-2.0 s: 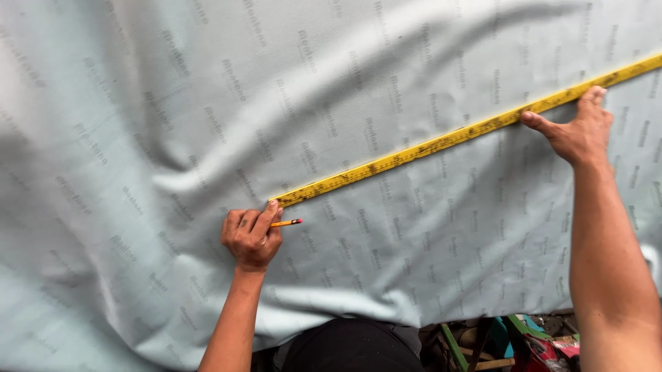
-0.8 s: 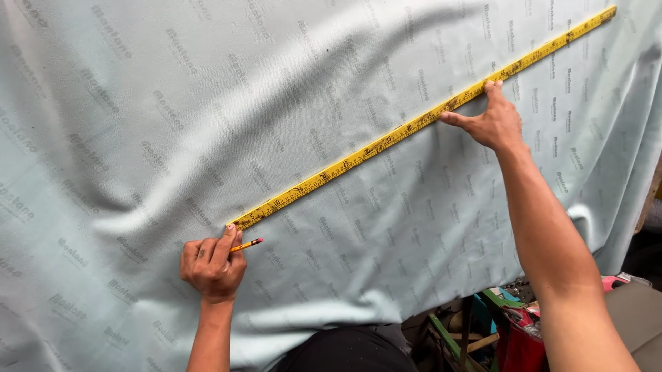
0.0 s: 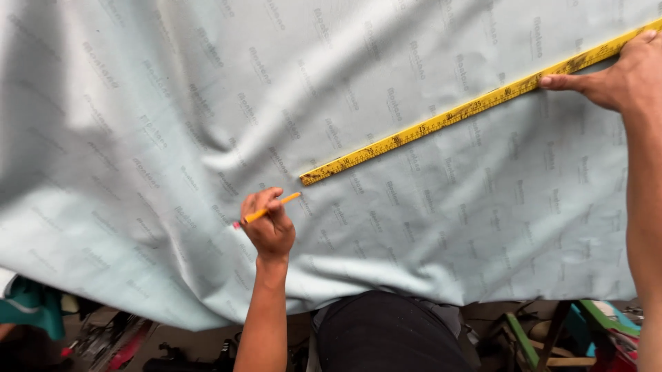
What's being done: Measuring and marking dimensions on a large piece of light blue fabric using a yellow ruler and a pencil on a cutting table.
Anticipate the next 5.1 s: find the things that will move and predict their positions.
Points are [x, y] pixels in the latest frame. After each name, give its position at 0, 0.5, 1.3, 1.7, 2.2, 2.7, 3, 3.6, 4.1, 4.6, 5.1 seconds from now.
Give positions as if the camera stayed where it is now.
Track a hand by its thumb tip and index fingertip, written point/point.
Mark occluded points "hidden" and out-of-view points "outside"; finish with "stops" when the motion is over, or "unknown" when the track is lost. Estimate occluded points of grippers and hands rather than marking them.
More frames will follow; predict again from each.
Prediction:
yellow ruler: [486, 101] [479, 102] [482, 102] [506, 97] [517, 94] [504, 97] [505, 99] [567, 68] [531, 85] [568, 72] [542, 81]
yellow pencil: [267, 210] [318, 166] [306, 183] [409, 122] [448, 99] [331, 165] [315, 175] [551, 68] [480, 87] outside outside
left hand: [276, 201]/[282, 191] [340, 154]/[336, 166] [336, 166]/[339, 172] [436, 119]/[439, 124] [470, 95]/[467, 106] [358, 152]/[355, 162] [331, 170]/[336, 161] [569, 70]/[571, 71] [499, 86]/[499, 89] outside outside
right hand: [543, 80]/[653, 36] [530, 78]/[605, 55] [534, 83]/[646, 38] [541, 86]/[658, 33] [542, 85]/[661, 34] [540, 84]/[659, 31] [542, 87]/[661, 35] [538, 88]/[639, 40] [535, 84]/[643, 37] [530, 88]/[639, 42] [526, 90]/[634, 41]

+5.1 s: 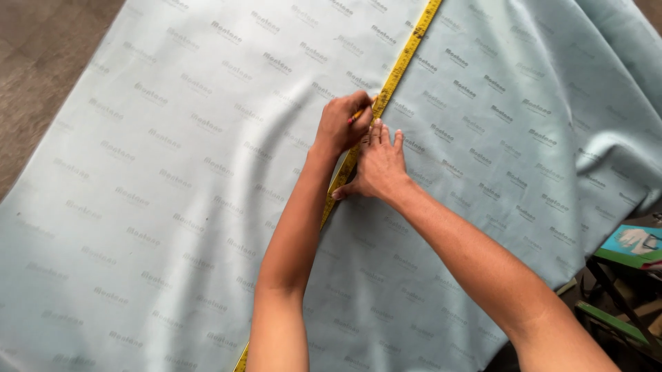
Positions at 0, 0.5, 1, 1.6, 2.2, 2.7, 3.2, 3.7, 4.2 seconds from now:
yellow ruler: [337, 186] [338, 187] [378, 111] [351, 159] [341, 179] [364, 220] [373, 311] [379, 368] [340, 282]
yellow pencil: [359, 114] [370, 99] [404, 32] [402, 35] [402, 43] outside outside hidden hidden
large light blue fabric: [321, 212] [321, 212] [321, 212] [321, 212] [321, 212] [321, 212] [321, 212] [321, 212] [357, 227]
left hand: [369, 109]/[372, 108] [382, 92]/[381, 91] [415, 26]/[417, 26] [410, 31]/[414, 32] [398, 49]/[402, 49] outside outside/[319, 364] outside outside
right hand: [330, 200]/[368, 129] [330, 202]/[368, 131] [361, 169]/[371, 132] [332, 206]/[366, 136] [330, 204]/[367, 132] [350, 232]/[389, 168] [424, 352]/[418, 304] [527, 303]/[532, 271] [475, 108]/[497, 74]

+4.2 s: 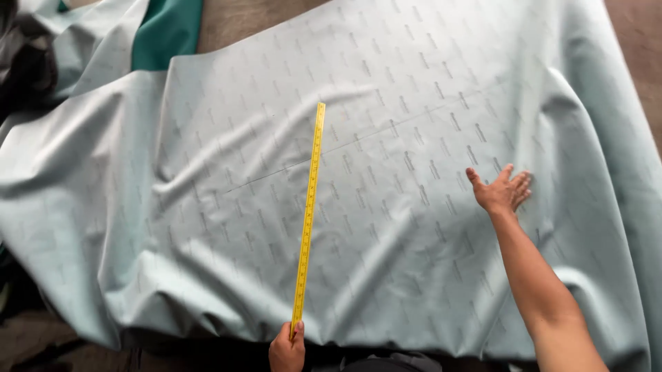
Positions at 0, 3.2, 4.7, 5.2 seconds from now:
yellow ruler: [309, 212] [210, 285] [74, 336] [4, 237]
large light blue fabric: [346, 196] [330, 235] hidden hidden
left hand: [301, 319]/[296, 334] outside outside [53, 303]/[52, 313]
right hand: [468, 167]/[509, 165] [462, 292]/[479, 311] unknown

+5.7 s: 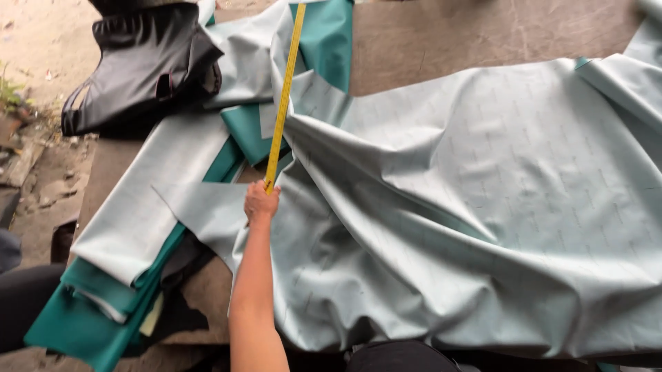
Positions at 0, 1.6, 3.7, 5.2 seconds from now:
yellow ruler: [286, 93] [272, 117] hidden [466, 271]
large light blue fabric: [476, 212] [450, 216] [436, 215] [443, 201]
right hand: [559, 343]/[579, 345] [525, 354]/outside [442, 287]/[461, 266] [570, 215]/[594, 203]

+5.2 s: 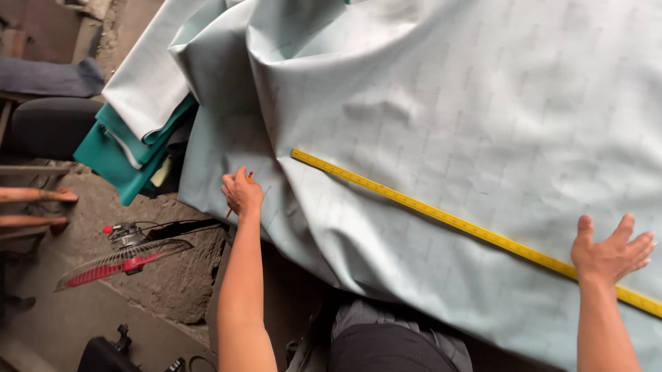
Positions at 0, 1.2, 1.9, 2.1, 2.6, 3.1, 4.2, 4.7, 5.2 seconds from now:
yellow ruler: [471, 229] [471, 229] [471, 229] [471, 229] [464, 223] [448, 209] [541, 239] [514, 233] [485, 226]
yellow pencil: [239, 195] hidden [246, 187] [235, 208] [315, 178] [304, 185] hidden hidden hidden
large light blue fabric: [445, 150] [381, 152] [437, 169] [443, 168] [441, 162] [441, 162] [588, 170] [582, 156] [582, 156]
left hand: [247, 175]/[245, 166] [212, 162]/[205, 163] [282, 162]/[287, 147] [276, 182]/[271, 163] [346, 171]/[345, 157] [333, 184]/[331, 177] unknown

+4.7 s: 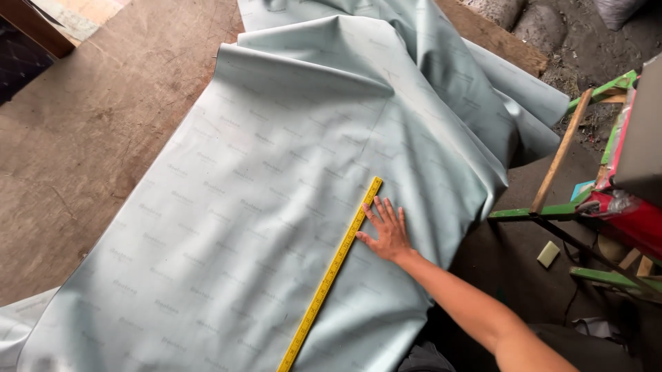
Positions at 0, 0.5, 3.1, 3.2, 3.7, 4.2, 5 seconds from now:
yellow ruler: [334, 286] [322, 321] outside stops
large light blue fabric: [279, 217] [279, 217] [250, 333] [247, 343] outside outside outside
right hand: [356, 235]/[364, 206] [360, 247]/[377, 212] unknown

